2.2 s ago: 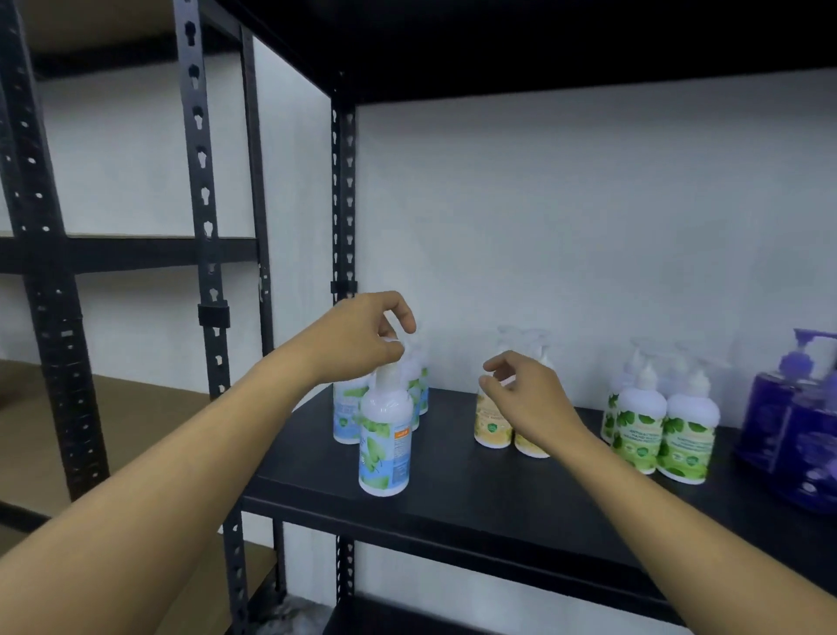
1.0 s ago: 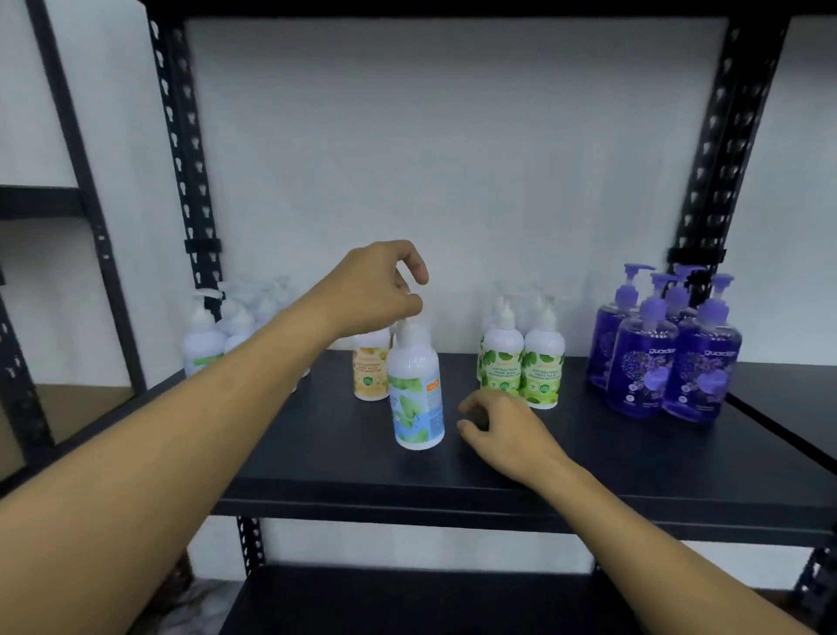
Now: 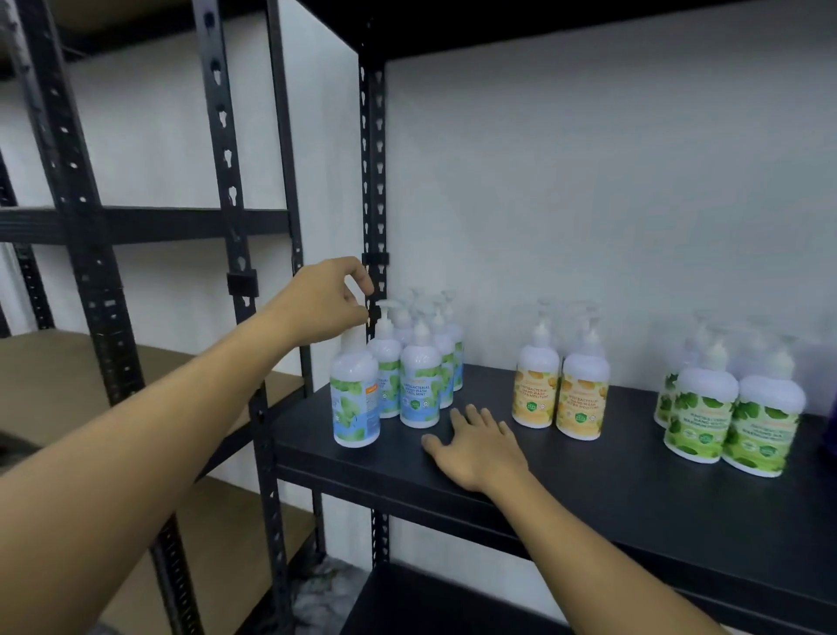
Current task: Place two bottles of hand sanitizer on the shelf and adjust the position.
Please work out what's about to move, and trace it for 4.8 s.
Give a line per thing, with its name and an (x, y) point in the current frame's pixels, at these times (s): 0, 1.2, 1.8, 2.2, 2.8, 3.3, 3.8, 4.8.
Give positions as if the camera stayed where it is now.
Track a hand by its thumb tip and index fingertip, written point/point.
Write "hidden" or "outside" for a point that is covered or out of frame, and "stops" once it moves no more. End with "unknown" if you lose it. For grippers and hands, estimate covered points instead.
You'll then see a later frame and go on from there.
white pump bottle with blue label: (354, 393) (363, 390) (363, 387) (364, 388) (368, 387) (367, 387) (372, 387) (382, 386)
left hand: (361, 310)/(372, 293) (360, 387)/(315, 338) (372, 415)/(339, 357) (378, 414)/(341, 356) (374, 421)/(343, 357) (367, 421)/(335, 349) (373, 421)/(341, 354) (360, 423)/(331, 365)
right hand: (428, 432)/(455, 404) (427, 433)/(454, 404) (426, 433)/(453, 406) (426, 434)/(453, 406) (426, 434)/(452, 407) (426, 434)/(452, 407) (425, 434)/(451, 407) (412, 386)/(430, 334)

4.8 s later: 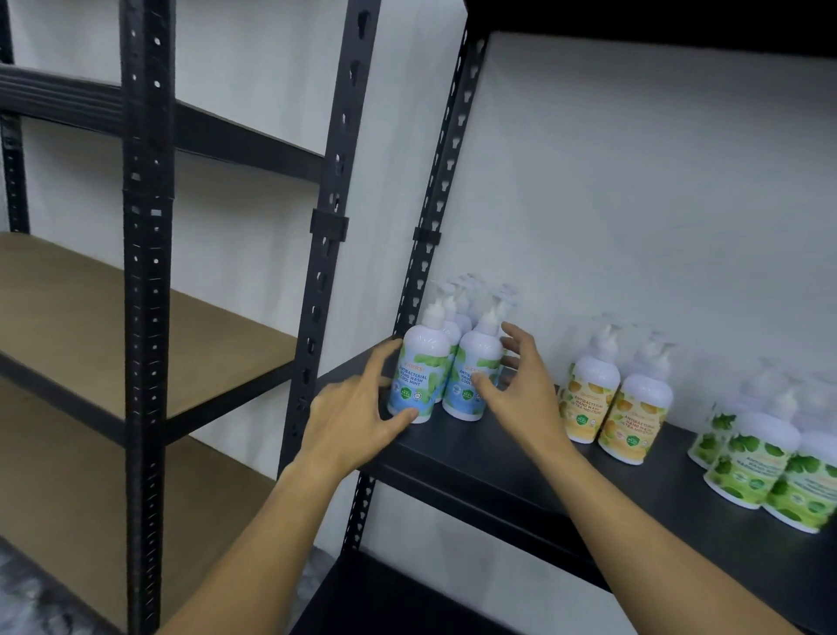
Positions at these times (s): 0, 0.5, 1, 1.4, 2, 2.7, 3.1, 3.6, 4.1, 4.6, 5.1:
white pump bottle with blue label: (472, 371) (471, 373) (470, 372) (471, 372) (477, 370) (502, 379) stops
left hand: (416, 403)/(395, 335) (417, 405)/(396, 334) (418, 405)/(396, 334) (417, 405)/(397, 335) (427, 407)/(404, 331) (633, 496)/(611, 449) outside outside outside outside outside
right hand: (473, 375)/(501, 325) (470, 382)/(494, 339) (465, 377)/(496, 340) (468, 381)/(494, 339) (473, 398)/(499, 354) (680, 509)/(683, 492) outside outside outside unknown

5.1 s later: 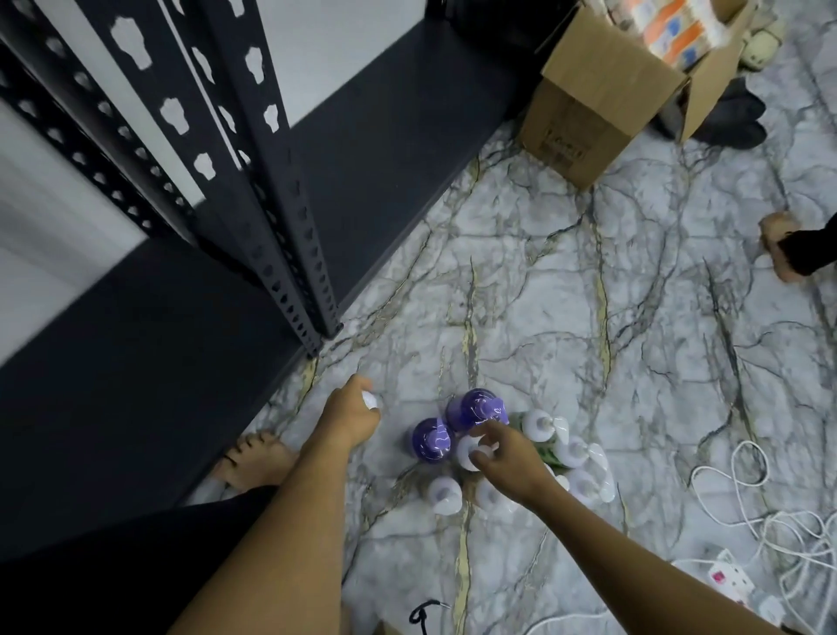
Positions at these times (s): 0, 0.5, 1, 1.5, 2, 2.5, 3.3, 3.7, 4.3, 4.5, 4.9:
white pump bottle with blue label: (370, 402) (378, 412) (366, 438) hidden hidden hidden hidden hidden hidden hidden hidden
white pump bottle with yellow label: (471, 453) (493, 452) (499, 386) hidden hidden hidden hidden hidden hidden hidden hidden
left hand: (372, 408)/(370, 386) (377, 406)/(381, 378) (336, 392)/(374, 378) unknown
right hand: (477, 455)/(469, 437) (492, 428)/(485, 421) (500, 352)/(479, 318) unknown

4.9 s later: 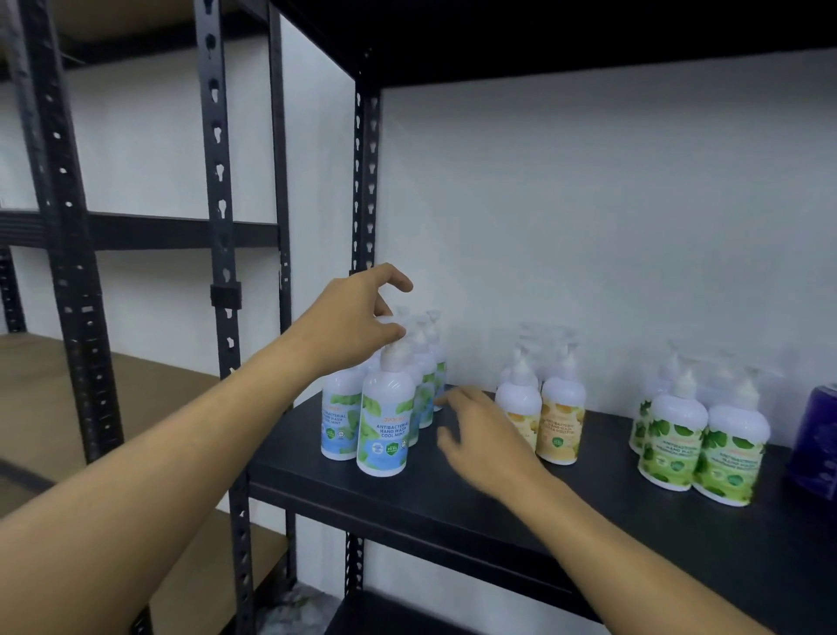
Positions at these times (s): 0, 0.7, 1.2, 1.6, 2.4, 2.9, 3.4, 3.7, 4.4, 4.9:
left hand: (400, 327)/(412, 289) (391, 333)/(414, 306) (357, 333)/(374, 298) (320, 398)/(312, 369) (344, 446)/(322, 418) (340, 445)/(319, 413) (325, 445)/(307, 387) (324, 444)/(305, 387) (463, 515)/(460, 478) outside/(782, 612)
right hand: (440, 424)/(433, 399) (427, 457)/(432, 428) (425, 458)/(432, 428) (421, 460)/(424, 441) (376, 410)/(384, 375) (372, 410)/(388, 375) (373, 409)/(394, 360) (370, 411)/(395, 358) (529, 519)/(534, 476) outside

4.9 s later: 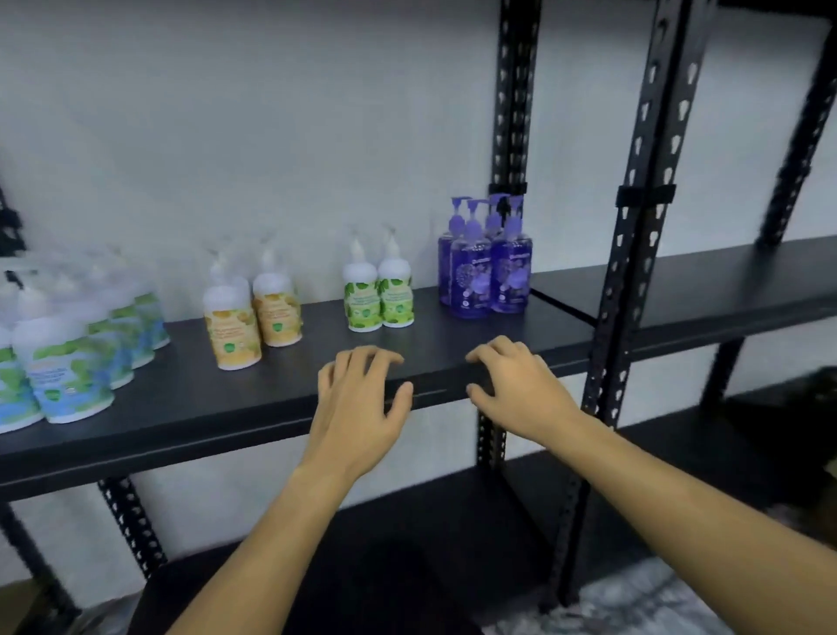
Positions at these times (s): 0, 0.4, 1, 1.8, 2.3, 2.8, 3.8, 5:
white pump bottle with yellow label: hidden outside outside outside outside outside (331, 350) (203, 322)
white pump bottle with yellow label: hidden outside outside outside outside outside (398, 321) (270, 304)
left hand: (406, 383)/(401, 363) (611, 487)/(604, 467) outside outside outside outside/(677, 632) (345, 247)/(337, 211) (198, 226)/(187, 189)
right hand: (467, 382)/(468, 354) (631, 528)/(633, 504) outside outside outside outside/(698, 633) (391, 240)/(356, 192) (242, 248)/(232, 208)

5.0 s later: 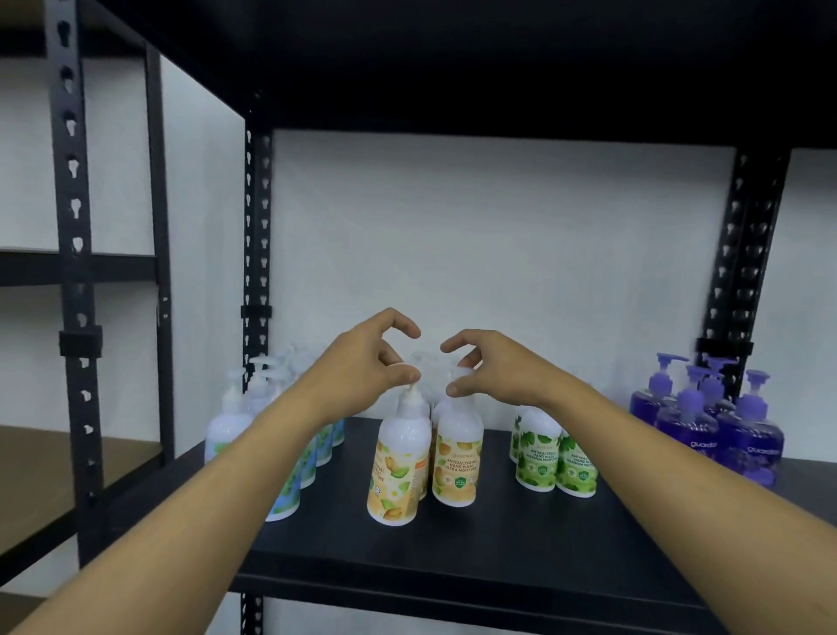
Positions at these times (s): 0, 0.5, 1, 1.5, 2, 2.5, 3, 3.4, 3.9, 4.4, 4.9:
white pump bottle with yellow label: (400, 465) (398, 460) (392, 460) (397, 464) (402, 473) (398, 478) stops
left hand: (421, 371)/(421, 338) (415, 366)/(415, 335) (412, 368)/(410, 335) (416, 373)/(411, 339) (416, 383)/(407, 347) (403, 471)/(375, 414) (418, 511)/(379, 432) (408, 513)/(383, 431) stops
right hand: (444, 389)/(441, 346) (435, 389)/(438, 354) (436, 390)/(440, 366) (453, 422)/(472, 381) (439, 489)/(463, 434) (439, 488)/(462, 424) (438, 487)/(462, 415) (436, 494)/(462, 415) (432, 473)/(462, 415) (441, 474)/(460, 418) (442, 474)/(462, 417)

